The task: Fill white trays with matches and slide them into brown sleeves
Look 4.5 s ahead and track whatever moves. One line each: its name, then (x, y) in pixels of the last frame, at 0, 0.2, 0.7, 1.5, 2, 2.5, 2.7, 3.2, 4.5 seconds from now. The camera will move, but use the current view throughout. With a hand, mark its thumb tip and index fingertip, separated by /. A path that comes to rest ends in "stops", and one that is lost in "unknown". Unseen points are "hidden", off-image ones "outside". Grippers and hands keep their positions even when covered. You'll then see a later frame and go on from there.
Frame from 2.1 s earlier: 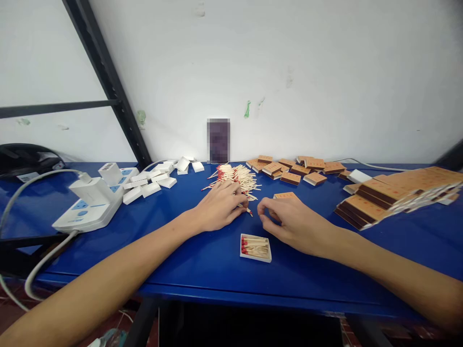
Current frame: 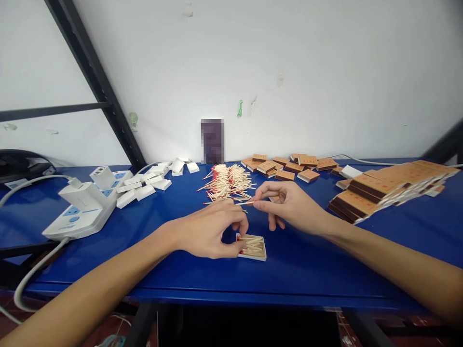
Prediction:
white match tray: (252, 248) (251, 247) (251, 252) (246, 233) stops
red-tipped match: (247, 202) (249, 201) (254, 200) (246, 229) hidden hidden hidden hidden hidden
red-tipped match: hidden hidden hidden hidden (237, 208) (243, 205) (244, 224) hidden hidden
red-tipped match: hidden hidden hidden hidden hidden (211, 203) (212, 202) (215, 213) hidden
left hand: (242, 247)/(240, 242) (248, 252)/(248, 235) (255, 263)/(253, 242) (250, 247)/(236, 230) (216, 199)/(216, 203) (202, 204)/(204, 200) (203, 204)/(205, 201) (206, 215)/(203, 218) (227, 215)/(227, 219)
right hand: (251, 204)/(256, 204) (253, 203)/(259, 200) (260, 200)/(268, 197) (252, 235)/(243, 233) (248, 210)/(247, 211) (255, 207)/(257, 211) (254, 225)/(257, 229) (249, 202)/(247, 201) (249, 201)/(250, 204)

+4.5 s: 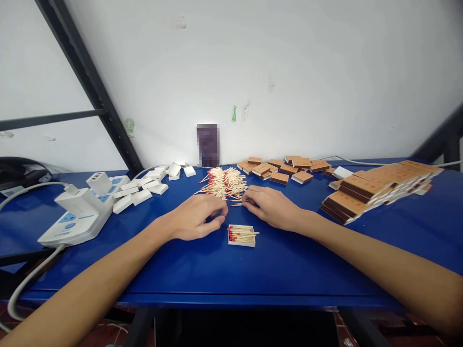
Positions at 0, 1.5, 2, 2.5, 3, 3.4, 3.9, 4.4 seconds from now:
white match tray: (242, 235) (240, 237) (241, 237) (240, 237) (241, 237) (239, 237) (235, 232) (231, 227)
brown matchbox sleeve: (274, 199) (274, 199) (274, 199) (274, 199) (274, 199) (274, 199) (266, 212) (260, 224)
left hand: (223, 219)/(222, 222) (236, 248)/(232, 232) (238, 251)/(230, 235) (242, 255)/(229, 235) (243, 256)/(226, 235) (237, 252)/(227, 235) (231, 242)/(223, 228) (228, 240)/(220, 227)
right hand: (245, 204)/(246, 207) (244, 231)/(246, 230) (244, 227)/(248, 229) (240, 235)/(244, 232) (250, 231)/(250, 234) (244, 229)/(249, 231) (266, 207)/(255, 198) (265, 236)/(251, 222)

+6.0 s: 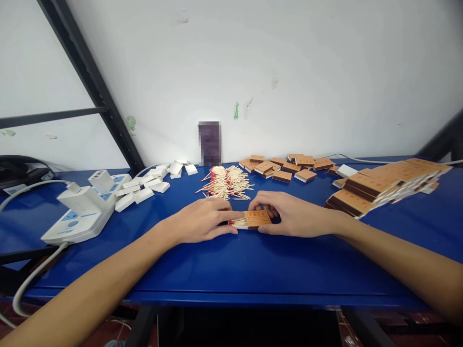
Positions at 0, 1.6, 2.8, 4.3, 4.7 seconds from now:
brown matchbox sleeve: (258, 220) hidden (350, 197) stops

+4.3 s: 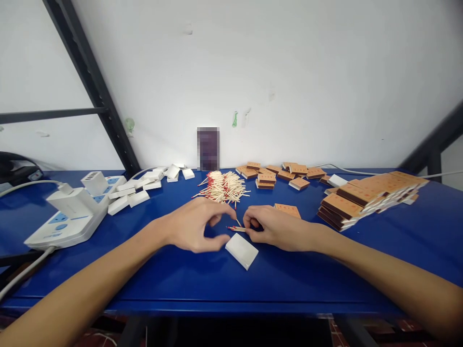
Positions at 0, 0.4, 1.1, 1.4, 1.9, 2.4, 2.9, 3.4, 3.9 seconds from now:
white match tray: (242, 251) (234, 248) (236, 240) (235, 238) (235, 221) (232, 237) stops
small bunch of matches: (238, 228) (242, 227) (236, 244) (235, 242) hidden hidden hidden hidden hidden
left hand: (227, 241)/(235, 226) (233, 263)/(227, 241) (241, 262)/(222, 235) (239, 261)/(223, 231) (233, 232)/(228, 222) (232, 243)/(224, 228) (209, 205)/(212, 207) (210, 213)/(209, 215) (218, 211)/(214, 214)
right hand: (249, 232)/(251, 234) (250, 229)/(253, 231) (241, 239)/(245, 244) (241, 228)/(242, 232) (246, 218)/(239, 221) (246, 211)/(234, 210) (241, 221)/(240, 225) (240, 216)/(241, 222) (227, 237)/(226, 240)

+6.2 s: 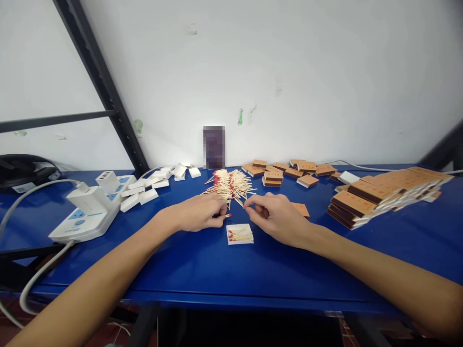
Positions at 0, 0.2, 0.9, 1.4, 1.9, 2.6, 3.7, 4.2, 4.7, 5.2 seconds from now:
red-tipped match: (226, 216) (234, 211) (243, 223) (238, 230) hidden hidden hidden hidden hidden hidden
left hand: (223, 220)/(220, 221) (232, 214)/(229, 217) (244, 229)/(237, 224) (238, 244)/(231, 229) (239, 241)/(229, 225) (244, 239)/(233, 226) (224, 204)/(227, 209) (223, 204)/(227, 210) (229, 214)/(235, 214) (229, 215)/(229, 217)
right hand: (247, 209)/(246, 214) (243, 213)/(243, 214) (245, 225)/(245, 226) (241, 232)/(237, 233) (244, 229)/(241, 231) (258, 214)/(260, 215) (242, 202)/(240, 203) (244, 208)/(240, 210) (249, 219)/(245, 223) (245, 216)/(242, 218)

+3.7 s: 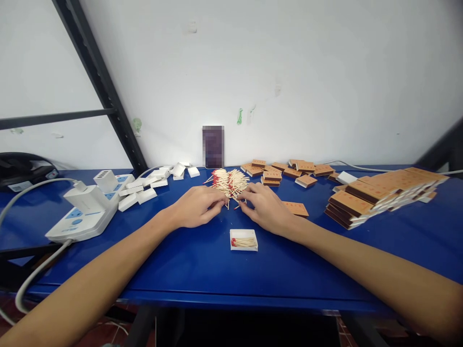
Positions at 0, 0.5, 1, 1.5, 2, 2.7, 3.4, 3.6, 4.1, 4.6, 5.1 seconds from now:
red-tipped match: hidden hidden (237, 214) (238, 216) (238, 215) (241, 217) (245, 222) (238, 223) (232, 224) (250, 237) hidden
red-tipped match: hidden hidden hidden hidden hidden hidden hidden hidden hidden (248, 200) (236, 218)
left hand: (222, 204)/(225, 209) (222, 204)/(225, 209) (227, 214)/(234, 214) (228, 215)/(227, 217) (226, 220)/(225, 222) (230, 207)/(227, 212) (242, 221)/(238, 221) (231, 220)/(230, 223) (225, 224)/(222, 228) (241, 232)/(239, 234) (218, 215)/(211, 219)
right hand: (241, 202)/(239, 203) (242, 207)/(239, 209) (248, 219)/(244, 223) (244, 216)/(240, 217) (245, 214)/(240, 217) (250, 214)/(243, 211) (250, 208)/(252, 211) (248, 211)/(250, 215) (256, 198)/(259, 202) (252, 200)/(253, 204) (246, 218)/(247, 222)

